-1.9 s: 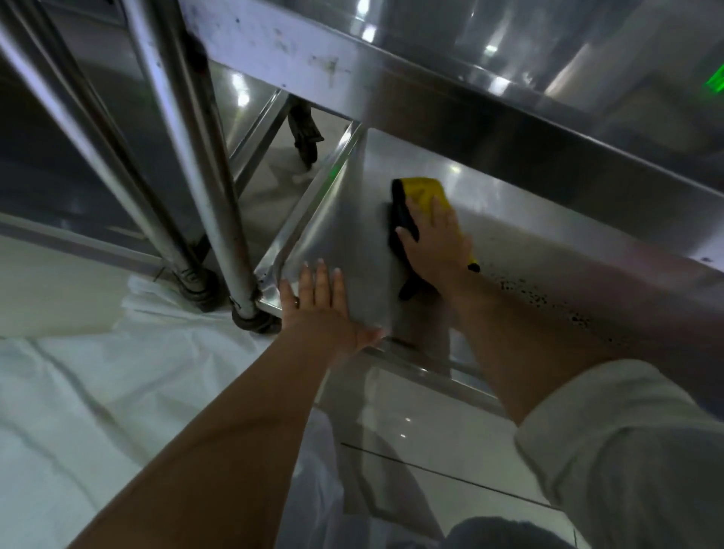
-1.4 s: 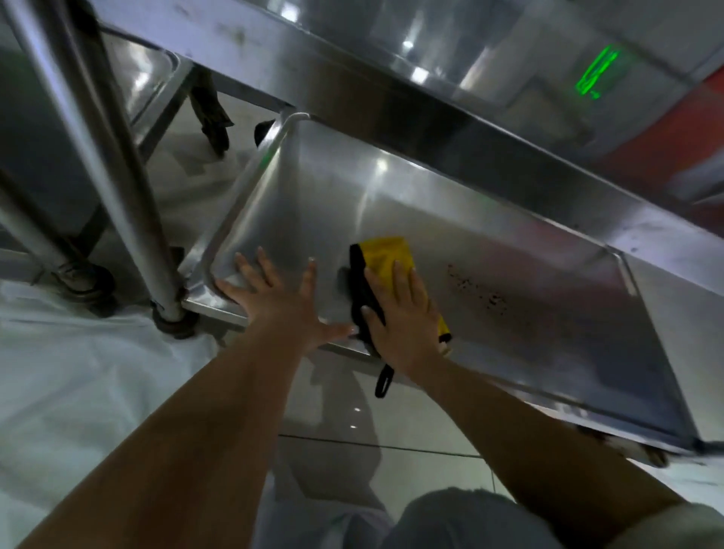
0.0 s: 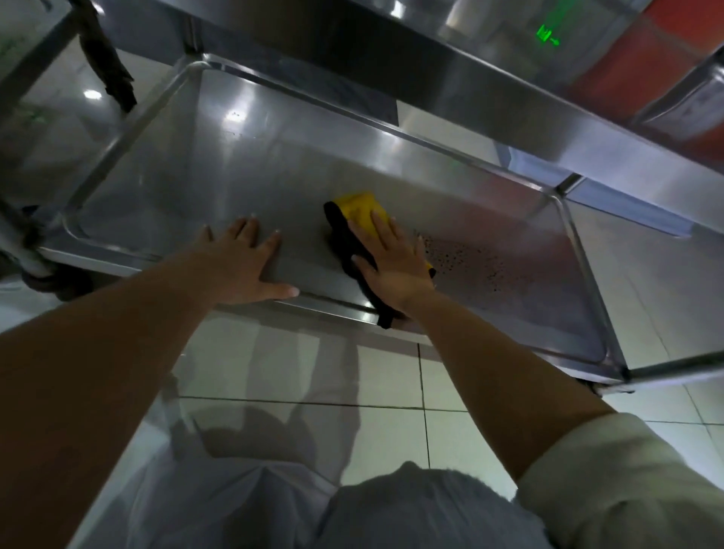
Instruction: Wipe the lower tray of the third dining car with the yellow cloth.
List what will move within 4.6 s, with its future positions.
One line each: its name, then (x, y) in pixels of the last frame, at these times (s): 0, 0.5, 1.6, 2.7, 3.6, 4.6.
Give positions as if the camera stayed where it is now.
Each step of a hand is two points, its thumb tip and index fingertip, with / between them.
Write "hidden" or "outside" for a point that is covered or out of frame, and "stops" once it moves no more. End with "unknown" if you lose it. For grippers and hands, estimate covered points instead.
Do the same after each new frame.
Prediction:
yellow and black cleaning cloth: (369, 245) (460, 288) (461, 290) (502, 295) (586, 328) (372, 249)
left hand: (299, 287)/(277, 227) (394, 316)/(360, 235) (396, 314)/(362, 238) (301, 303)/(265, 237) (396, 313)/(341, 246) (251, 277)/(188, 214)
right hand: (356, 257)/(355, 221) (436, 300)/(443, 264) (462, 319)/(453, 283) (491, 313)/(502, 278) (561, 334)/(581, 311) (352, 267)/(357, 223)

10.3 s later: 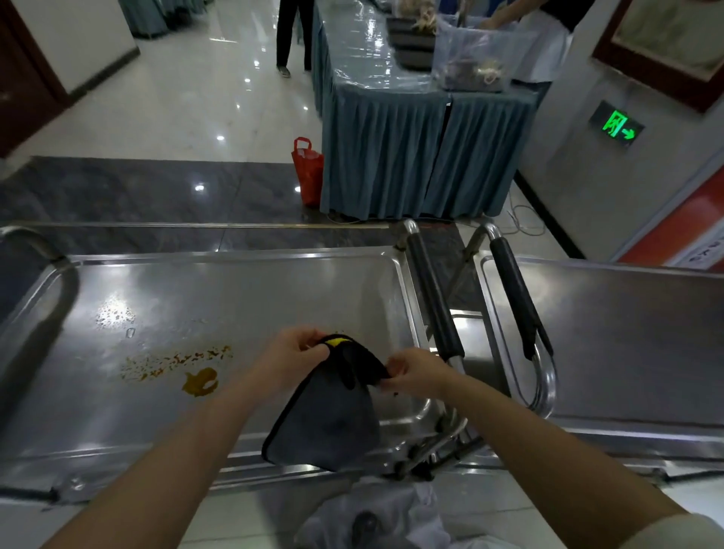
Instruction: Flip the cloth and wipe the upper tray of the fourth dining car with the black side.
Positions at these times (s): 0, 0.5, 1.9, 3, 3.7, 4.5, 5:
yellow and black cleaning cloth: (329, 402) (313, 386) (318, 429) (319, 389) (320, 416) (361, 402) (342, 335)
left hand: (324, 347)/(336, 347) (302, 327)/(315, 330) (281, 413)/(280, 420) (282, 357)/(286, 358) (294, 406)/(284, 406) (305, 414)/(273, 374) (317, 404)/(280, 367)
right hand: (374, 383)/(382, 378) (346, 367)/(359, 320) (353, 408)/(353, 405) (363, 362)/(359, 349) (356, 407)/(346, 380) (364, 422)/(351, 394) (340, 349)/(329, 328)

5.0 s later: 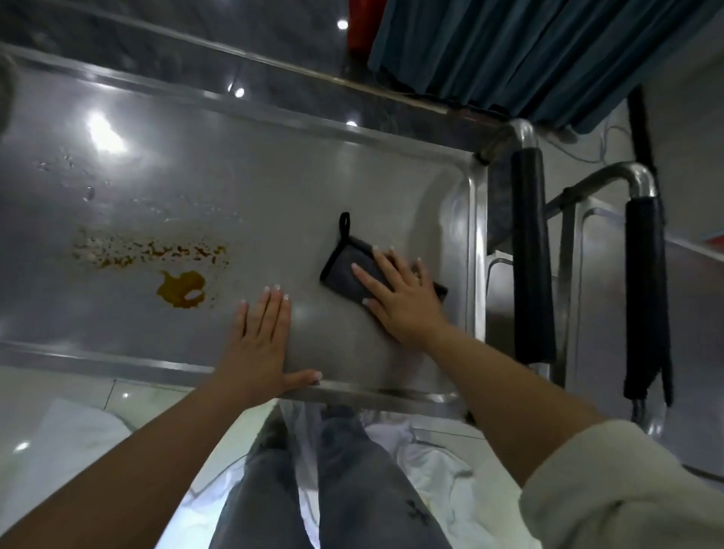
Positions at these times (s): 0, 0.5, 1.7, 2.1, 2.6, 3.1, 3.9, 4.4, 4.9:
yellow and black cleaning cloth: (373, 278) (403, 162) (358, 272) (359, 268) (287, 261) (272, 287) (248, 162) (194, 313) (162, 300)
left hand: (322, 367)/(282, 298) (338, 345)/(294, 277) (332, 353)/(298, 289) (213, 375)/(213, 323) (204, 383)/(207, 333) (181, 333)/(145, 292) (181, 336)/(147, 301) (139, 341)/(73, 292) (60, 332)/outside
right hand: (367, 297)/(358, 264) (389, 175)/(393, 148) (348, 293)/(353, 261) (339, 279)/(354, 249) (286, 283)/(276, 253) (274, 314)/(253, 287) (235, 179)/(230, 154) (182, 345)/(168, 318) (157, 325)/(144, 295)

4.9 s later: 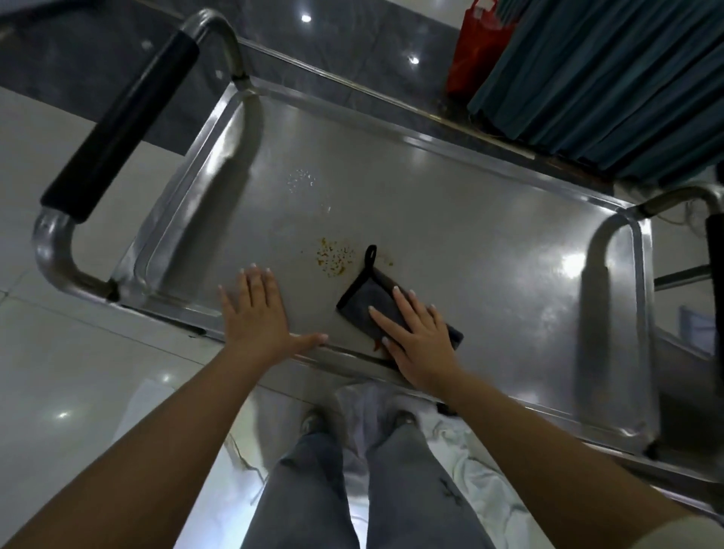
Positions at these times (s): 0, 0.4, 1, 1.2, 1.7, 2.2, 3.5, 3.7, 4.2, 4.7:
yellow and black cleaning cloth: (390, 314) (386, 339) (367, 230) (370, 180) (369, 244) (367, 334) (311, 172) (306, 139) (287, 155) (255, 253)
left hand: (331, 331)/(261, 266) (324, 330)/(258, 264) (326, 330)/(264, 268) (324, 331)/(263, 269) (323, 325)/(262, 270) (294, 329)/(267, 271) (246, 305)/(227, 256) (246, 302)/(226, 255) (249, 305)/(229, 256) (194, 269)/(181, 239)
right hand: (386, 335)/(374, 307) (396, 351)/(375, 330) (367, 247)/(356, 223) (368, 193)/(361, 171) (367, 262)/(357, 242) (359, 361)/(350, 333) (307, 191)/(301, 166) (302, 153)/(295, 129) (282, 177)/(275, 150) (248, 276)/(242, 253)

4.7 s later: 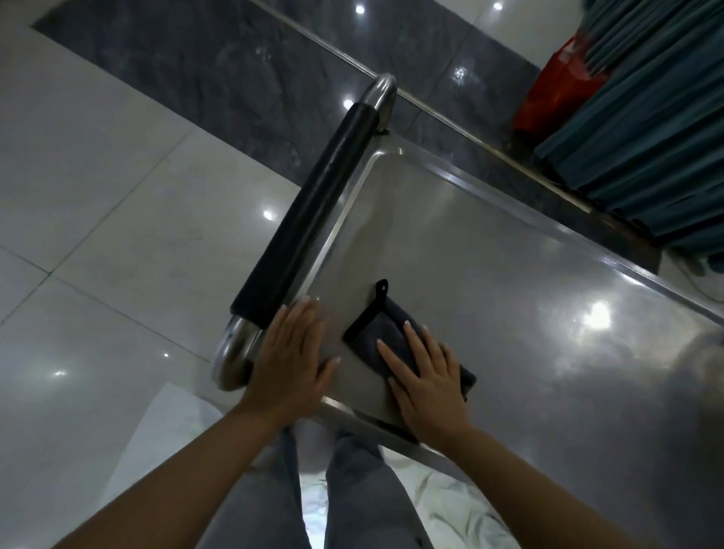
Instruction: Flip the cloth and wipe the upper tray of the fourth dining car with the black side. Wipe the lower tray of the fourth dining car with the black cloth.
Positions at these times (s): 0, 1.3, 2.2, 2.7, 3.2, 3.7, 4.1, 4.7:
yellow and black cleaning cloth: (399, 348) (381, 314) (497, 409) (594, 502) outside (533, 545) (482, 451) (512, 456)
left hand: (335, 357)/(320, 317) (342, 360)/(322, 312) (438, 410)/(431, 365) (475, 468)/(467, 418) outside/(453, 519) (424, 526)/(427, 476) (447, 451)/(451, 422) (449, 435)/(452, 396)
right hand: (392, 375)/(382, 342) (375, 343)/(366, 310) (483, 439)/(488, 401) (595, 540)/(596, 500) outside outside/(544, 542) (486, 474)/(488, 451) (510, 472)/(518, 457)

